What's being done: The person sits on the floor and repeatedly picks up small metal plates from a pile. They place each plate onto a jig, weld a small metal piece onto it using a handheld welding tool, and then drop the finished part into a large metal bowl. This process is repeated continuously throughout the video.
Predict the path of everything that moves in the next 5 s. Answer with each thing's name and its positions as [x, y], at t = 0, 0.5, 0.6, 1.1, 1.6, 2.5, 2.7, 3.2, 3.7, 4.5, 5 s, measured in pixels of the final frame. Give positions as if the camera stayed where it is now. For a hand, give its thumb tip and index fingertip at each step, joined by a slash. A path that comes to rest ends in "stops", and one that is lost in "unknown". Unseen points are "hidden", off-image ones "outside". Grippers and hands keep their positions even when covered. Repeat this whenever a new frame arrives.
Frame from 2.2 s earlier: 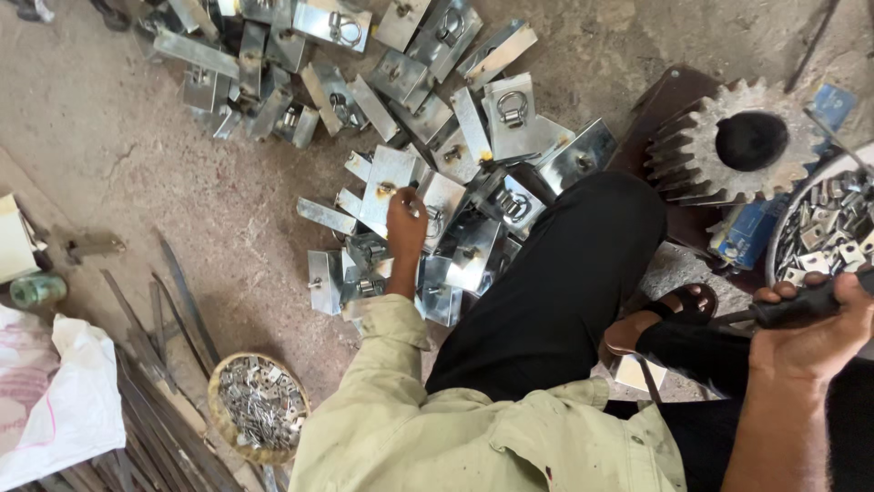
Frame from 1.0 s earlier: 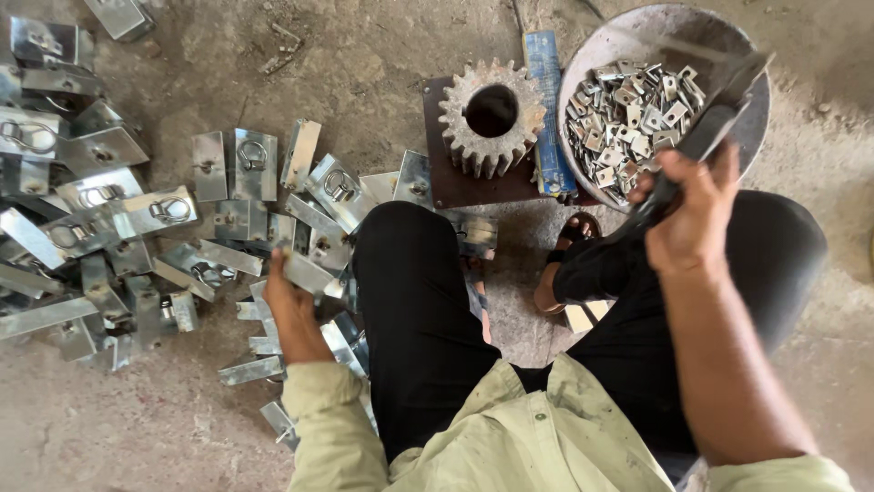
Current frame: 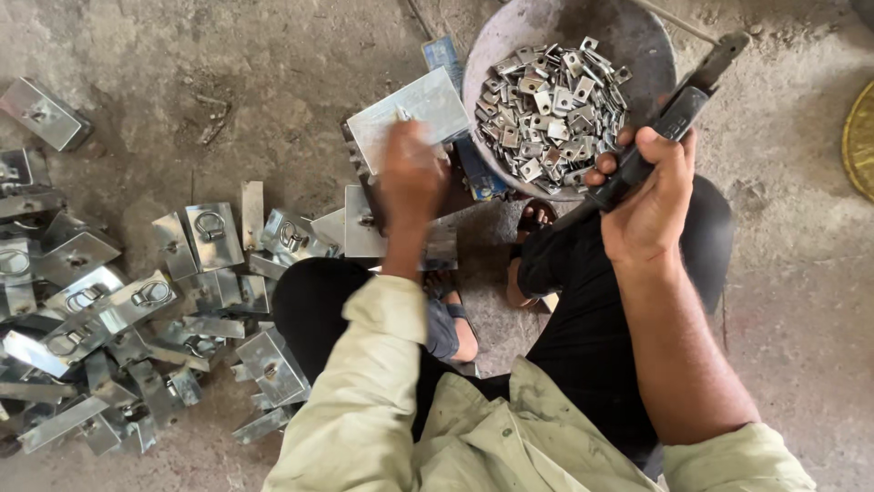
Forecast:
black welding electrode holder: [666, 126] [546, 142] [523, 152] [493, 175] [501, 191] [460, 220] [505, 203] [491, 191] [501, 183] [501, 182] [493, 189]
small metal tab with hole: hidden hidden hidden [367, 219] [371, 194] hidden hidden [375, 200] [379, 184] stops
left hand: [418, 150]/[418, 138] [506, 156]/[505, 145] [495, 176]/[490, 164] [375, 223]/[375, 225] [373, 200]/[375, 198] outside outside [375, 207]/[364, 203] [381, 190]/[381, 196] [374, 190]/[384, 190] [376, 190]/[389, 195]
right hand: [647, 138]/[661, 115] [515, 178]/[559, 129] [489, 188]/[535, 134] [470, 200]/[490, 152] [479, 212]/[502, 170] [452, 250]/[464, 202] [475, 223]/[509, 173] [466, 204]/[506, 151] [482, 200]/[508, 161] [483, 205]/[518, 156] [474, 211]/[506, 158]

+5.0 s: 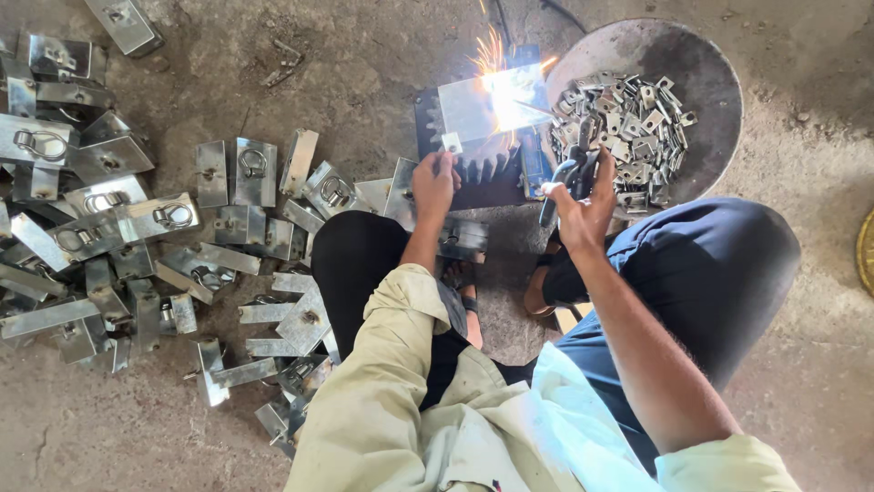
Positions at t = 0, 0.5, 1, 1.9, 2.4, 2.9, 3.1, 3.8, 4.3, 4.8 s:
black welding electrode holder: [574, 171] [575, 172] [610, 157] [538, 212] [542, 212] [537, 207] [538, 211] [537, 203] [623, 193] [618, 195]
shiny metal plate bracket: [493, 104] [493, 104] [493, 104] [493, 104] [493, 104] [493, 104] [493, 104] [493, 104] [493, 104] [475, 128]
small metal tab with hole: [452, 142] [452, 143] [449, 139] [437, 148] [445, 146] hidden hidden hidden [450, 148] [481, 181]
left hand: [448, 153]/[456, 162] [448, 153]/[456, 163] [448, 148]/[456, 156] [447, 152]/[448, 158] [448, 154]/[448, 159] [446, 156]/[449, 159] [449, 156]/[448, 156] [449, 157]/[450, 160] [453, 151]/[456, 160] [416, 122]/[419, 141]
right hand: [551, 187]/[593, 146] [557, 183]/[587, 149] [594, 157]/[645, 129] [509, 230]/[561, 176] [515, 229]/[559, 177] [514, 228]/[555, 178] [513, 228]/[562, 174] [513, 228]/[544, 179] [651, 168]/[616, 174] [642, 173]/[608, 182]

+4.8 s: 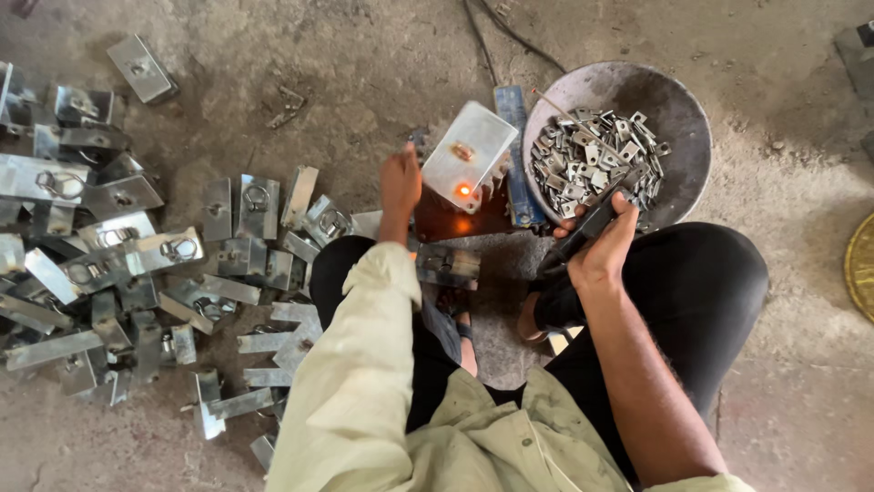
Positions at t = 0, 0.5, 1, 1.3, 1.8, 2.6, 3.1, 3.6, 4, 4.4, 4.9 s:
black welding electrode holder: [601, 216] [592, 194] [518, 215] [513, 218] [508, 222] [545, 197] [682, 181] [699, 174] [681, 179] [700, 178] [707, 173]
shiny metal plate bracket: [467, 154] [459, 147] [416, 139] [416, 141] [419, 140] [420, 138] [466, 144] stops
small metal tab with hole: [471, 204] [498, 168] [469, 149] [469, 150] hidden hidden [498, 101] stops
left hand: [411, 149]/[414, 167] [423, 179]/[429, 174] [418, 183]/[418, 180] [421, 181]/[422, 178] [425, 184]/[424, 178] [424, 182]/[427, 181] [499, 170]/[506, 179] [579, 187]/[583, 172] [565, 193]/[570, 178] [576, 188]/[578, 175] [558, 209]/[555, 206]
right hand: [622, 195]/[591, 204] [559, 206]/[616, 184] [502, 244]/[537, 185] [499, 245]/[529, 184] [494, 241]/[521, 185] [515, 210]/[546, 177] [662, 182]/[719, 159] [682, 176]/[732, 159] [670, 178]/[719, 164] [695, 177]/[729, 164] [701, 173]/[735, 156]

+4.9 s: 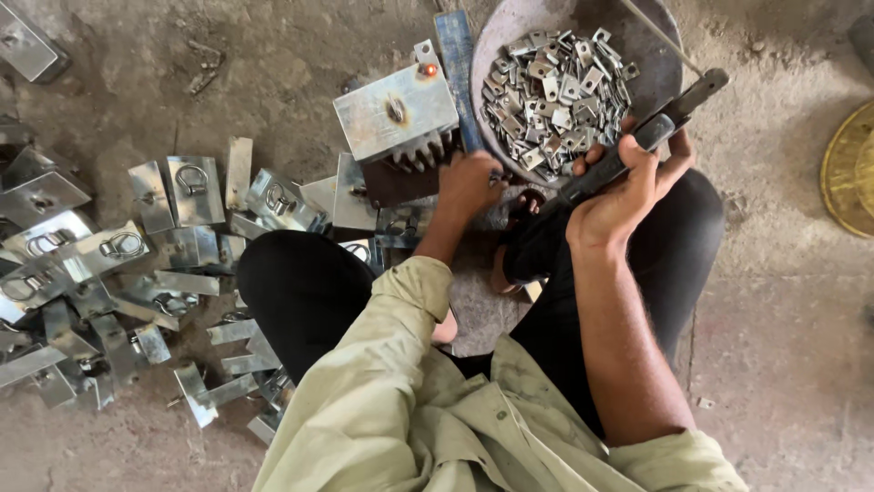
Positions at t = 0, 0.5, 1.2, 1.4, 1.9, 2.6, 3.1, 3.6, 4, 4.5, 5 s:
black welding electrode holder: [642, 141] [636, 144] [466, 199] [480, 206] [458, 228] [447, 222] [444, 220] [435, 223] [440, 221] [521, 189] [539, 190]
shiny metal plate bracket: [396, 112] [396, 112] [396, 112] [396, 112] [396, 112] [396, 112] [396, 112] [396, 112] [396, 112] [396, 112] [394, 134]
small metal tab with hole: [425, 52] [425, 52] [425, 52] [425, 52] [425, 52] [425, 52] [425, 52] [425, 52] [425, 52] [425, 52] [353, 92]
small metal tab with hole: hidden hidden [369, 161] [374, 148] [368, 162] [367, 161] hidden hidden hidden [374, 162] [439, 176]
left hand: [504, 175]/[501, 171] [528, 159]/[528, 147] [369, 174]/[352, 160] [371, 162]/[360, 155] [359, 168]/[366, 171] [360, 166]/[363, 170] [367, 171]/[366, 168] [367, 172]/[368, 170] [367, 171]/[369, 171] [361, 160]/[360, 162] [347, 160]/[358, 165]
right hand: [632, 144]/[673, 116] [626, 148]/[666, 125] [442, 232]/[476, 184] [453, 235]/[492, 193] [429, 250]/[470, 197] [425, 251]/[462, 198] [419, 247]/[442, 195] [415, 250]/[441, 195] [423, 252]/[449, 194] [499, 200]/[538, 160] [524, 192]/[557, 157]

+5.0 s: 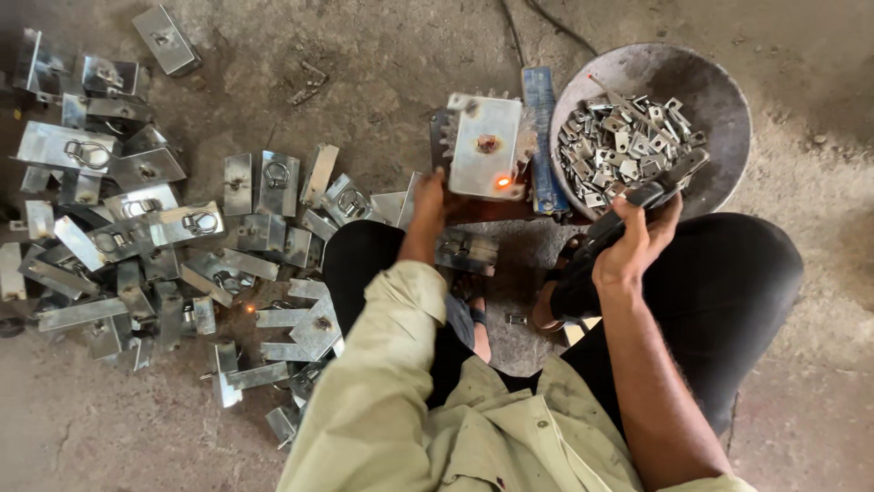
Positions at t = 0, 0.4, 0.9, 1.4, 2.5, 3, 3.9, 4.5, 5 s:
black welding electrode holder: [639, 201] [640, 195] [558, 209] [546, 207] [563, 186] [631, 176] [623, 203] [592, 200] [647, 195]
shiny metal plate bracket: [485, 145] [467, 133] [454, 126] [455, 117] [455, 118] [444, 109] hidden hidden hidden
shiny metal plate bracket: [318, 327] [318, 327] [318, 327] [318, 327] [318, 327] [318, 327] [318, 327] [298, 331] [293, 196]
small metal tab with hole: [516, 191] [508, 173] [509, 135] hidden hidden hidden hidden hidden hidden
left hand: [436, 162]/[443, 169] [449, 156]/[447, 146] [451, 156]/[442, 148] [455, 155]/[444, 145] [451, 155]/[441, 145] [463, 147]/[454, 139] [294, 237]/[286, 228] [360, 300]/[341, 282] [327, 222]/[262, 192]
right hand: [625, 199]/[661, 173] [602, 208]/[667, 177] [537, 232]/[580, 176] [527, 221]/[564, 168] [539, 206]/[570, 173] [600, 186]/[661, 160] [605, 207]/[653, 179] [576, 204]/[615, 173] [629, 195]/[690, 165]

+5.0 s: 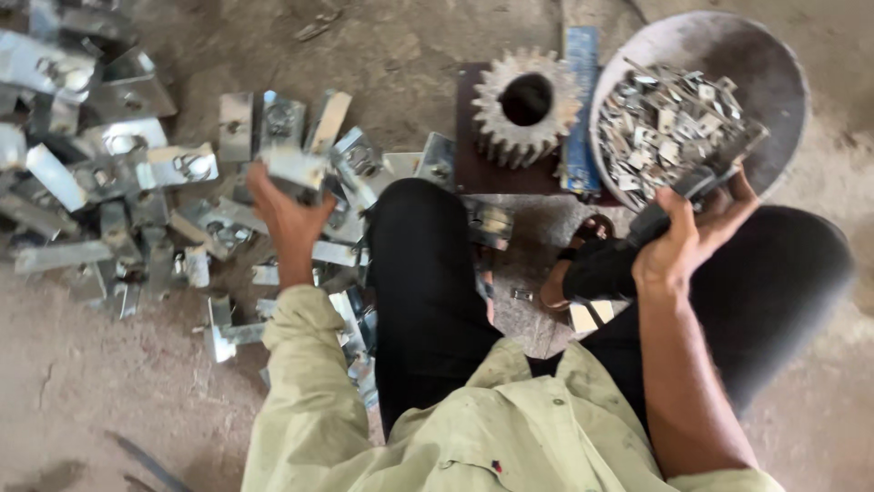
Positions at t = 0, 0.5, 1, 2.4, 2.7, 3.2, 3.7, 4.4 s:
black welding electrode holder: [683, 195] [768, 190] [814, 170] [552, 194] [553, 197] [553, 197] [555, 197] [626, 173]
shiny metal plate bracket: [296, 168] [507, 101] [517, 90] stops
left hand: [332, 198]/[263, 161] [560, 128]/[611, 52] [632, 139]/[644, 126] [471, 137]/[477, 145] [472, 137]/[475, 145] [474, 146]/[470, 147] [474, 152]/[463, 145] [475, 140]/[470, 144]
right hand: [664, 194]/[733, 166] [746, 192]/[812, 169] [807, 170]/[859, 156] [520, 215]/[569, 170] [522, 217]/[570, 174] [523, 217]/[569, 174] [527, 218]/[571, 170] [590, 189]/[658, 155]

